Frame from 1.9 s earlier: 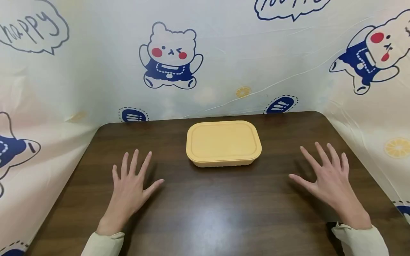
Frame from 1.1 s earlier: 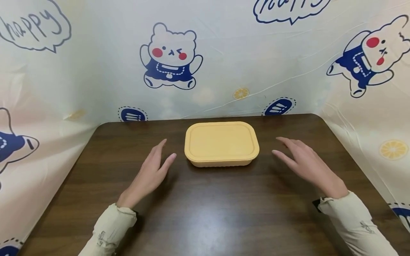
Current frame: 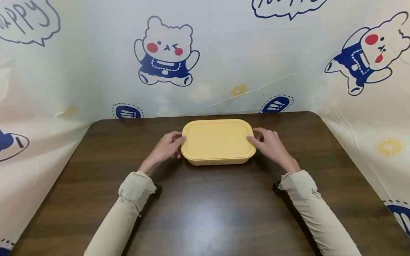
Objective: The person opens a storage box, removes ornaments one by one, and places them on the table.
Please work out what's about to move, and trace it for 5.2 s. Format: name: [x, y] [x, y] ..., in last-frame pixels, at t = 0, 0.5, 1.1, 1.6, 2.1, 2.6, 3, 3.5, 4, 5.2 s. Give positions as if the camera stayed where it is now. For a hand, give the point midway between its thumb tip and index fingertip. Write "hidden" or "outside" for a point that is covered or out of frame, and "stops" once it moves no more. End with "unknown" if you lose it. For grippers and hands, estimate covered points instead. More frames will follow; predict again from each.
yellow box lid: [218, 139] [218, 139] [218, 138] [218, 137] [217, 134] [218, 135] [217, 145] [218, 156] [223, 170] [222, 191]
left hand: [179, 136] [179, 137] [180, 136] [178, 134] [177, 130] [178, 132] [175, 142] [176, 151] [180, 162] [181, 185]
right hand: [244, 134] [243, 136] [244, 134] [243, 133] [245, 130] [247, 133] [246, 144] [250, 159] [256, 170] [253, 188]

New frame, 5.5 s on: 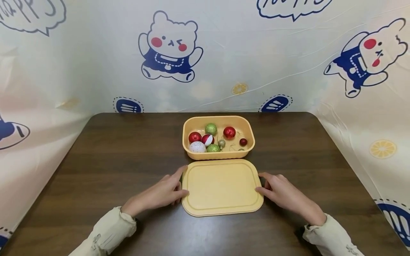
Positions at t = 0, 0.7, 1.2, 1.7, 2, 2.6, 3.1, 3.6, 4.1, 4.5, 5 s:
small dark red ornament: [243, 142] [243, 142] [243, 142] [243, 142] [243, 142] [243, 142] [243, 141] [243, 139] [242, 137] [244, 135] [249, 130]
left hand: [183, 180] [176, 168] [168, 141] [175, 129] [177, 130] [180, 133] [181, 133] stops
right hand: [251, 183] [249, 175] [242, 152] [235, 129] [233, 130] [234, 132] [235, 136] [237, 143] [233, 137] [237, 134] [243, 129]

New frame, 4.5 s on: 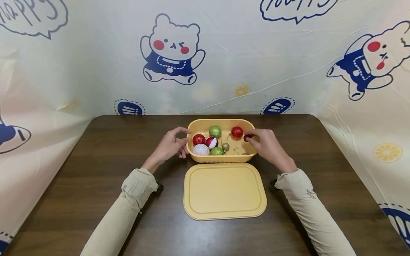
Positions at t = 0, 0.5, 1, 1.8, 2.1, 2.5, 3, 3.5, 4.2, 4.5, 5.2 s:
small dark red ornament: [247, 138] [251, 133] [259, 129] [266, 137] stops
right hand: [239, 137] [246, 132] [254, 128] [260, 135] [261, 138] [261, 138] [263, 134] [257, 133] [237, 146] [235, 150] [234, 152]

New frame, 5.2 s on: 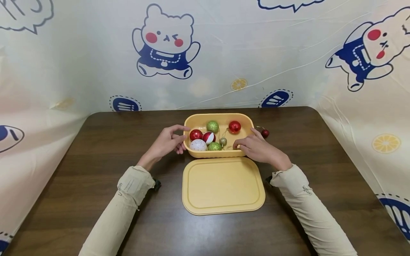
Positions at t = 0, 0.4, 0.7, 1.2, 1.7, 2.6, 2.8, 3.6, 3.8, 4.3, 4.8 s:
small gold glitter ornament: hidden hidden hidden hidden hidden [229, 149] [229, 148] [227, 149] [227, 148] [227, 147] [233, 138]
right hand: [232, 148] [232, 145] [231, 144] [230, 147] [229, 149] [223, 149] [223, 147] [223, 149] [222, 149] [222, 147] [227, 138]

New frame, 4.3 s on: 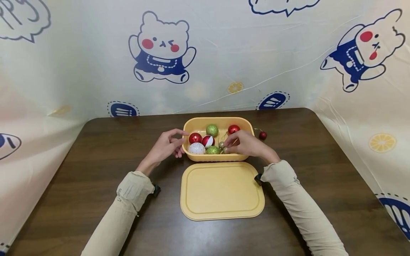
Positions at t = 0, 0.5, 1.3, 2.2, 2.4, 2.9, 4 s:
small gold glitter ornament: [226, 149] [231, 140] [240, 133] [252, 129] [255, 127] [261, 123] [271, 133]
right hand: [220, 150] [225, 140] [235, 133] [246, 128] [249, 126] [258, 120] [266, 132]

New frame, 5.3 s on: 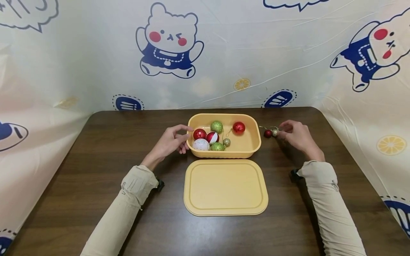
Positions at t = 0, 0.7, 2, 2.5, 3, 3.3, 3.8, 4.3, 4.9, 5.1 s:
small gold glitter ornament: [227, 142] [227, 142] [227, 142] [227, 142] [228, 145] [228, 146] [230, 145] [230, 140] [235, 135] [237, 134]
right hand: [274, 130] [271, 125] [240, 131] [221, 141] [221, 145] [222, 147] [222, 146] [223, 142] [227, 135] [229, 135]

